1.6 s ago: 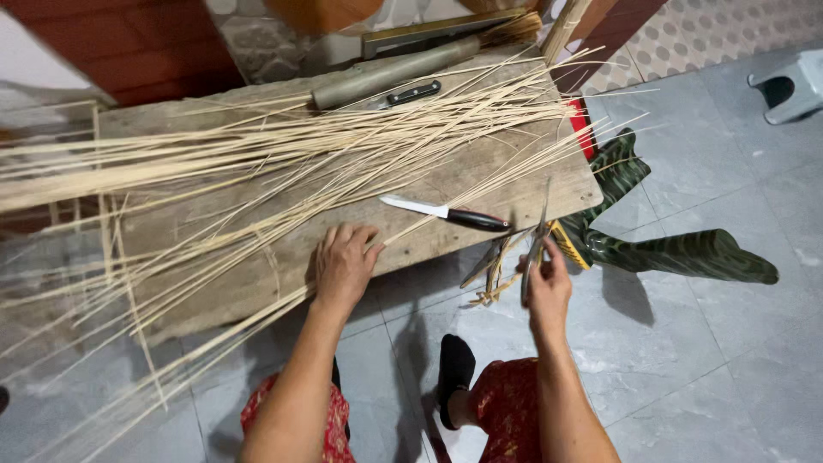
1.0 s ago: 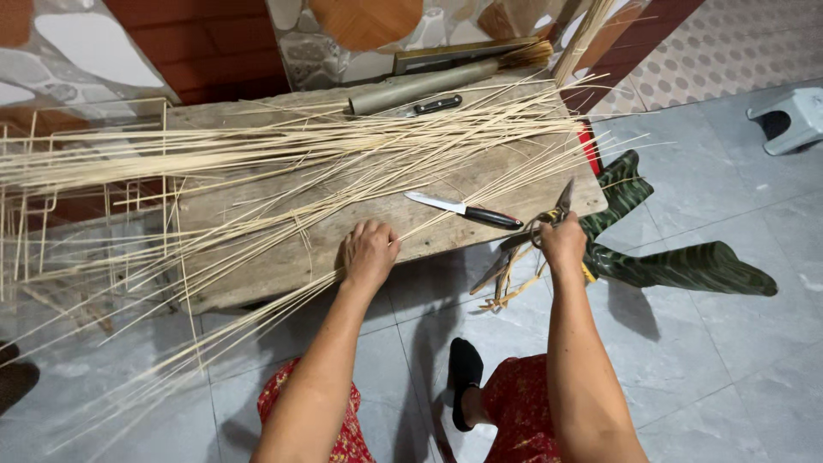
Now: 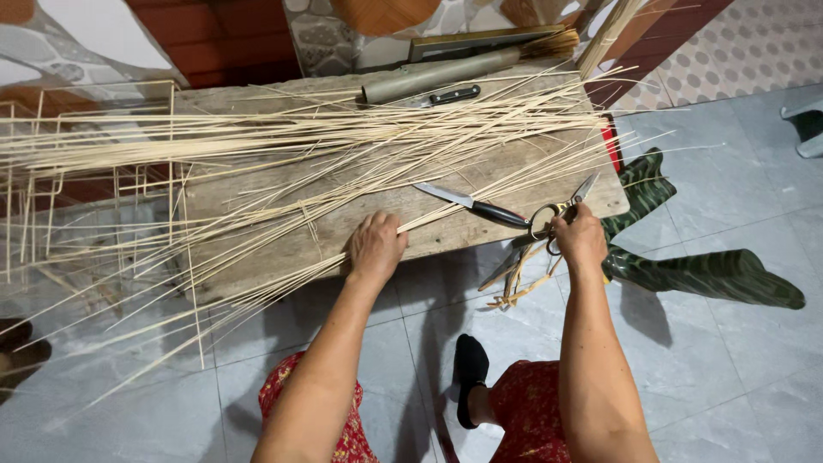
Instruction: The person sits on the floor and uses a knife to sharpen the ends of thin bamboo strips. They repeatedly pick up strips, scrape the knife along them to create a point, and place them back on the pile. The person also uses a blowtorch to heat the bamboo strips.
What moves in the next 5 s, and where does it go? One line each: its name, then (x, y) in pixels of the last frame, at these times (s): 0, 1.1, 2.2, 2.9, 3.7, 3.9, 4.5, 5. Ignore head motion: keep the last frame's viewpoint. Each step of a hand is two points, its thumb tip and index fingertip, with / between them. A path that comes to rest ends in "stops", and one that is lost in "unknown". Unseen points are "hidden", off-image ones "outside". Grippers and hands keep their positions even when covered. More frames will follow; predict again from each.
thin bamboo strip: hidden hidden hidden (195, 180) (230, 402) (264, 380) (301, 392) (280, 386)
left hand: (405, 233)/(396, 223) (398, 227)/(398, 217) (323, 182)/(320, 177) (215, 176)/(208, 171) outside outside outside (306, 390)/(308, 353)
right hand: (554, 221)/(573, 211) (495, 221)/(502, 206) (488, 222)/(498, 208) (483, 196)/(489, 182) (497, 197)/(471, 182) (492, 216)/(471, 204) (403, 288)/(395, 287) (275, 392)/(271, 385)

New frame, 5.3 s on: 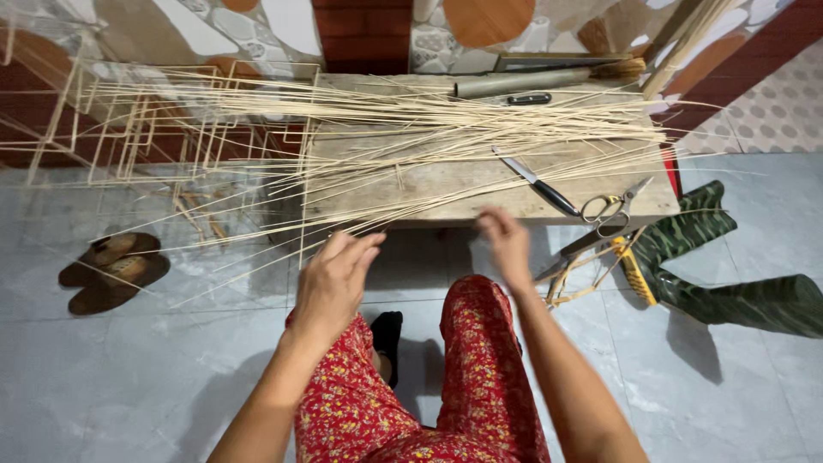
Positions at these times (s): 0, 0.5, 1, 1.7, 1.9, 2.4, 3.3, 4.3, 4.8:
large black-handled knife: (535, 183) (540, 182) (556, 204) (461, 344) (462, 357) (465, 363) (468, 366) (461, 357) (455, 355)
thin bamboo strip: (337, 277) (343, 289) (340, 293) (384, 330) (389, 334) (393, 339) (395, 338) (420, 314) (423, 304)
left hand: (375, 252)/(381, 235) (372, 270)/(375, 249) (369, 273)/(373, 251) (418, 308)/(419, 289) (422, 315)/(421, 296) (425, 320)/(426, 302) (422, 323)/(432, 297) (422, 321)/(423, 303) (421, 315)/(422, 309)
right hand: (481, 219)/(479, 209) (546, 199)/(550, 181) (555, 212)/(560, 202) (483, 328)/(445, 280) (484, 334)/(443, 286) (485, 345)/(444, 290) (486, 348)/(449, 291) (477, 331)/(448, 287) (468, 324)/(432, 284)

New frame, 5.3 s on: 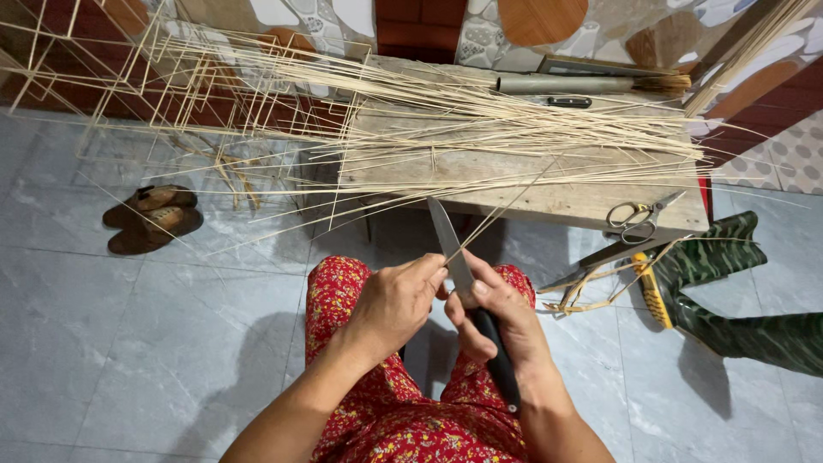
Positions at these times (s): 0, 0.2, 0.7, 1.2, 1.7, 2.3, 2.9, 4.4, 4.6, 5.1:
large black-handled knife: (472, 305) (495, 291) (483, 291) (479, 289) (482, 286) (478, 286) (470, 287) (521, 173) (498, 197) (523, 208)
thin bamboo strip: (446, 264) (445, 268) (448, 261) (461, 242) (472, 231) (488, 210) (490, 195) (373, 190) (384, 192) (440, 228)
left hand: (440, 274)/(443, 269) (428, 279)/(444, 270) (437, 276)/(442, 275) (435, 276)/(442, 270) (436, 276)/(445, 271) (436, 271)/(444, 269) (431, 266)/(438, 263) (357, 232)/(366, 228) (369, 229)/(373, 231) (374, 266)/(379, 260)
right hand: (485, 284)/(458, 249) (510, 273)/(483, 233) (494, 272)/(469, 235) (486, 270)/(464, 237) (490, 268)/(464, 235) (487, 267)/(463, 235) (478, 267)/(458, 237) (523, 152)/(514, 161) (502, 176)/(484, 173) (524, 186)/(510, 189)

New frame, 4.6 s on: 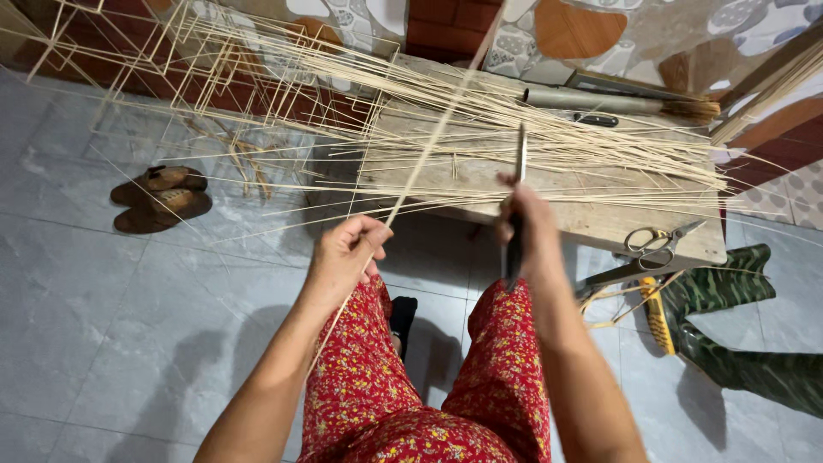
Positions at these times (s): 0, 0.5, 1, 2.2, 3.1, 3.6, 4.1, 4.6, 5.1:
large black-handled knife: (517, 210) (542, 224) (652, 274) (541, 260) (408, 350) (543, 317) (533, 327) (528, 329) (524, 331)
thin bamboo strip: (404, 195) (457, 237) (473, 239) (439, 250) (411, 295) (478, 251) (492, 270) (486, 269) (481, 275)
left hand: (385, 232)/(389, 234) (388, 269)/(393, 264) (306, 239)/(304, 234) (309, 284)/(314, 281) (497, 239)/(508, 215) (508, 253)/(523, 223) (515, 269)/(533, 236) (510, 267)/(531, 239) (510, 268)/(526, 244)
right hand: (523, 189)/(504, 184) (546, 202)/(530, 203) (673, 249)/(661, 246) (562, 239)/(534, 222) (381, 326)/(363, 325) (558, 298)/(534, 258) (560, 301)/(545, 247) (554, 303)/(543, 249) (549, 308)/(539, 253)

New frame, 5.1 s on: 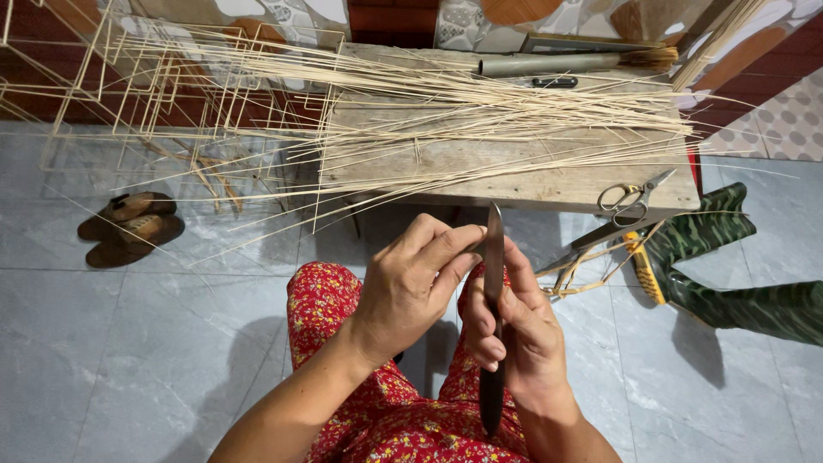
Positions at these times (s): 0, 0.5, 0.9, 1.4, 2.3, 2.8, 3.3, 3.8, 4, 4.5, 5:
thin bamboo strip: (440, 270) (439, 272) (437, 273) (437, 275) (433, 274) stops
left hand: (469, 258)/(478, 232) (464, 255)/(478, 231) (465, 253)/(474, 238) (465, 254)/(473, 239) (465, 249)/(469, 237) (460, 252)/(470, 233) (463, 253)/(467, 240) (460, 250)/(461, 238) (464, 255)/(465, 238) (461, 259)/(465, 248) (461, 260)/(462, 247)
right hand: (513, 292)/(499, 237) (510, 298)/(495, 243) (508, 300)/(494, 246) (510, 295)/(493, 245) (508, 297)/(488, 239) (503, 295)/(487, 240) (513, 287)/(490, 238) (509, 284)/(480, 232) stops

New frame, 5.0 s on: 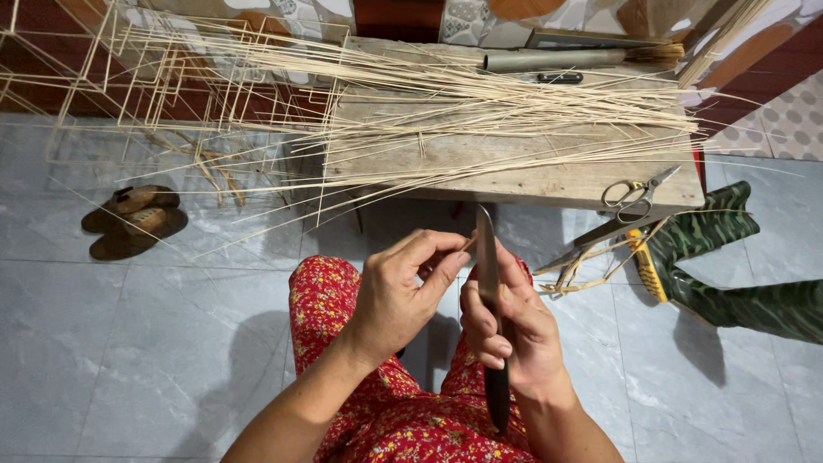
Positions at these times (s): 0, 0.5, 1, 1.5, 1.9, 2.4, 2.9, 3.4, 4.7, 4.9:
large black-handled knife: (491, 319) (483, 322) (479, 322) (479, 322) (479, 323) (484, 320) (483, 321) (466, 321) (449, 311) (428, 324)
thin bamboo strip: (432, 271) (427, 273) (423, 273) (417, 273) (416, 277) (419, 275) (429, 260) (430, 256) (432, 226) (432, 208)
left hand: (464, 256)/(464, 242) (460, 250)/(456, 243) (455, 249)/(456, 238) (455, 252)/(453, 243) (445, 250)/(446, 246) (450, 253)/(447, 249) (446, 255)/(444, 249) (437, 256)/(437, 254) (437, 229)/(437, 224) (454, 191)/(445, 191)
right hand: (507, 288)/(482, 232) (502, 292)/(474, 238) (497, 292)/(478, 241) (495, 288)/(474, 239) (494, 288)/(468, 239) (499, 280)/(472, 237) (495, 278)/(472, 237) (473, 284)/(451, 246) (438, 259)/(422, 248) (414, 282)/(388, 264)

